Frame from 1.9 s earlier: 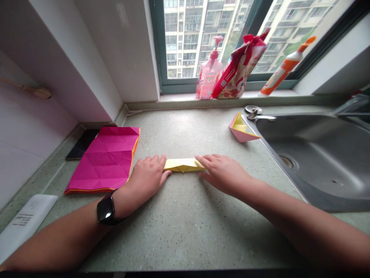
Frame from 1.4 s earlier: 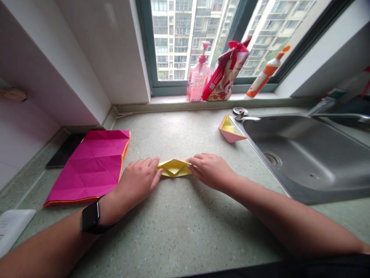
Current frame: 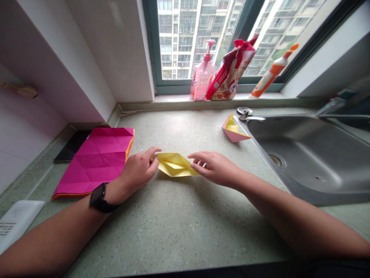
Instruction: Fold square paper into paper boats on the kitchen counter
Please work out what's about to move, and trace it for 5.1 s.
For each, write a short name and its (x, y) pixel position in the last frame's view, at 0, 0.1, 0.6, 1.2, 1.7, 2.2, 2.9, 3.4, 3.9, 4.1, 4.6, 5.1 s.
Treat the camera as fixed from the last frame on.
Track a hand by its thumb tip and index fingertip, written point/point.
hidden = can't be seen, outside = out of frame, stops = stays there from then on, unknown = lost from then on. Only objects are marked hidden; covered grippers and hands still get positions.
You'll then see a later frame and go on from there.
right hand: (192, 166)/(186, 162) (192, 167)/(186, 163) (196, 168)/(189, 167) (193, 171)/(188, 169) (193, 173)/(189, 170) (192, 173)/(188, 171) (192, 179)/(187, 171) (193, 177)/(186, 172) (192, 178)/(186, 172) (192, 177)/(186, 172) stops

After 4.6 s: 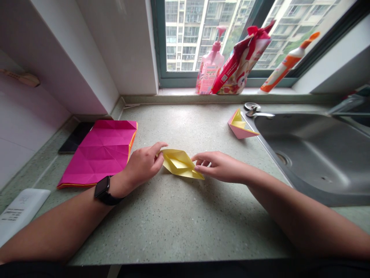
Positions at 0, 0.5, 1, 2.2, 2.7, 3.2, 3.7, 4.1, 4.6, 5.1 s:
yellow paper boat: (180, 164) (180, 164) (181, 161) (180, 164) (180, 164) (180, 165) (183, 151) (175, 152) (175, 151) (173, 154)
left hand: (160, 155)/(166, 147) (160, 155)/(167, 147) (160, 155)/(167, 147) (161, 155)/(167, 148) (161, 155)/(168, 147) (161, 155)/(167, 147) (174, 167)/(182, 153) (179, 173)/(183, 167) (177, 170)/(179, 169) (181, 175)/(182, 173)
right hand: (193, 170)/(189, 167) (194, 170)/(189, 168) (200, 165)/(193, 164) (195, 168)/(194, 171) (194, 168)/(193, 172) (193, 166)/(192, 171) (192, 161)/(187, 164) (190, 166)/(182, 165) (191, 165)/(181, 163) (189, 170)/(180, 167)

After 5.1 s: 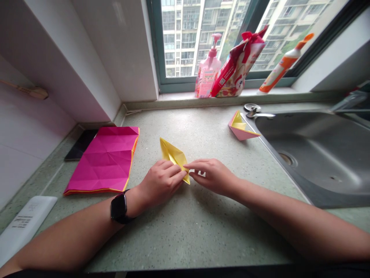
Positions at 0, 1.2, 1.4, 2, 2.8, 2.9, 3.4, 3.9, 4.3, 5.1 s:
yellow paper boat: (175, 158) (181, 157) (183, 158) (179, 177) (179, 173) (179, 173) (181, 162) (199, 147) (226, 128) (285, 102)
left hand: (184, 178)/(184, 177) (183, 177)/(178, 182) (184, 178)/(179, 179) (179, 158)/(176, 146) (175, 158)/(175, 164) (175, 159)/(175, 165) (176, 147)/(172, 152) (196, 131)/(192, 134) (220, 98)/(207, 101) (232, 127)/(227, 135)
right hand: (192, 173)/(182, 171) (186, 177)/(186, 180) (187, 176)/(188, 180) (183, 194)/(184, 198) (186, 187)/(185, 191) (186, 186)/(185, 190) (191, 173)/(186, 176) (199, 153)/(200, 153) (230, 126)/(228, 129) (296, 98)/(294, 102)

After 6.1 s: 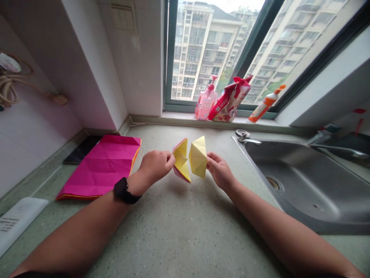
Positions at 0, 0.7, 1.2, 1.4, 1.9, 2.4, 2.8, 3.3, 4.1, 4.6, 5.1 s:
yellow paper boat: (198, 158) (196, 159) (194, 160) (195, 161) (195, 161) (195, 161) (195, 161) (191, 163) (192, 168) (189, 169) (189, 169)
pink and yellow nested paper boats: (181, 161) (182, 161) (180, 161) (180, 161) (180, 161) (180, 161) (180, 161) (180, 164) (186, 170) (186, 178) (186, 179)
left hand: (171, 156)/(167, 165) (174, 158)/(169, 165) (172, 157)/(168, 164) (173, 157)/(168, 164) (173, 158)/(169, 165) (174, 157)/(168, 164) (174, 157)/(169, 164) (176, 159)/(170, 166) (181, 165)/(178, 176) stops
right hand: (203, 157)/(204, 161) (201, 158)/(201, 163) (199, 161)/(200, 166) (199, 160)/(201, 166) (199, 160)/(201, 166) (200, 160)/(201, 165) (199, 161)/(200, 166) (198, 162)/(199, 166) (194, 171)/(196, 176) (191, 169)/(192, 172) (192, 169)/(191, 170)

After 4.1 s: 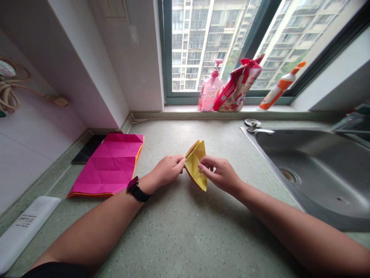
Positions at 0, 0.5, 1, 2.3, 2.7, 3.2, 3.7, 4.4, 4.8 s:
yellow paper boat: (197, 164) (194, 164) (193, 164) (195, 178) (195, 183) (198, 177) (189, 157) (189, 152) (191, 146)
pink and yellow nested paper boats: (190, 166) (190, 174) (190, 175) (199, 162) (200, 167) (204, 161) (183, 154) (184, 157) (193, 155)
left hand: (186, 160)/(183, 172) (186, 159)/(182, 171) (185, 160)/(181, 171) (193, 164)/(189, 164) (193, 167)/(187, 171) (190, 168)/(184, 173) (177, 155)/(176, 167) (179, 152)/(179, 167) (182, 154)/(184, 163)
right hand: (198, 166)/(201, 171) (196, 165)/(197, 167) (197, 164)/(195, 165) (201, 167)/(197, 167) (202, 170)/(199, 171) (204, 162)/(201, 164) (195, 176)/(196, 166) (198, 169)/(195, 168) (204, 158)/(204, 160)

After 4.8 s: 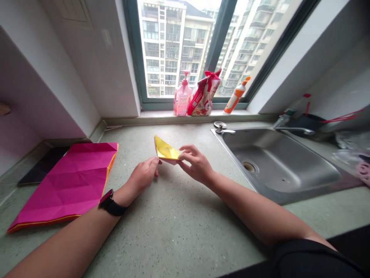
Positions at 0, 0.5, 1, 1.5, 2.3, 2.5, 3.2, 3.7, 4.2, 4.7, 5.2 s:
yellow paper boat: (166, 150) (216, 126) (213, 128) stops
pink and yellow nested paper boats: (167, 158) (214, 134) (212, 136) (213, 136) (212, 135) (215, 137) stops
left hand: (157, 159)/(161, 167) (163, 165)/(163, 173) (163, 166)/(162, 174) (164, 167)/(162, 174) (164, 169)/(164, 172) (164, 170)/(165, 171) (162, 165)/(159, 170) (108, 159)/(102, 159) (108, 171)/(102, 167) (94, 198)/(96, 188) (69, 212)/(74, 207)
right hand: (178, 160)/(179, 162) (218, 137)/(216, 136) (217, 139)/(215, 137) (218, 138)/(217, 135) (215, 136)/(217, 128) (197, 141)/(195, 136) (161, 167)/(158, 168) (158, 168)/(155, 170) stops

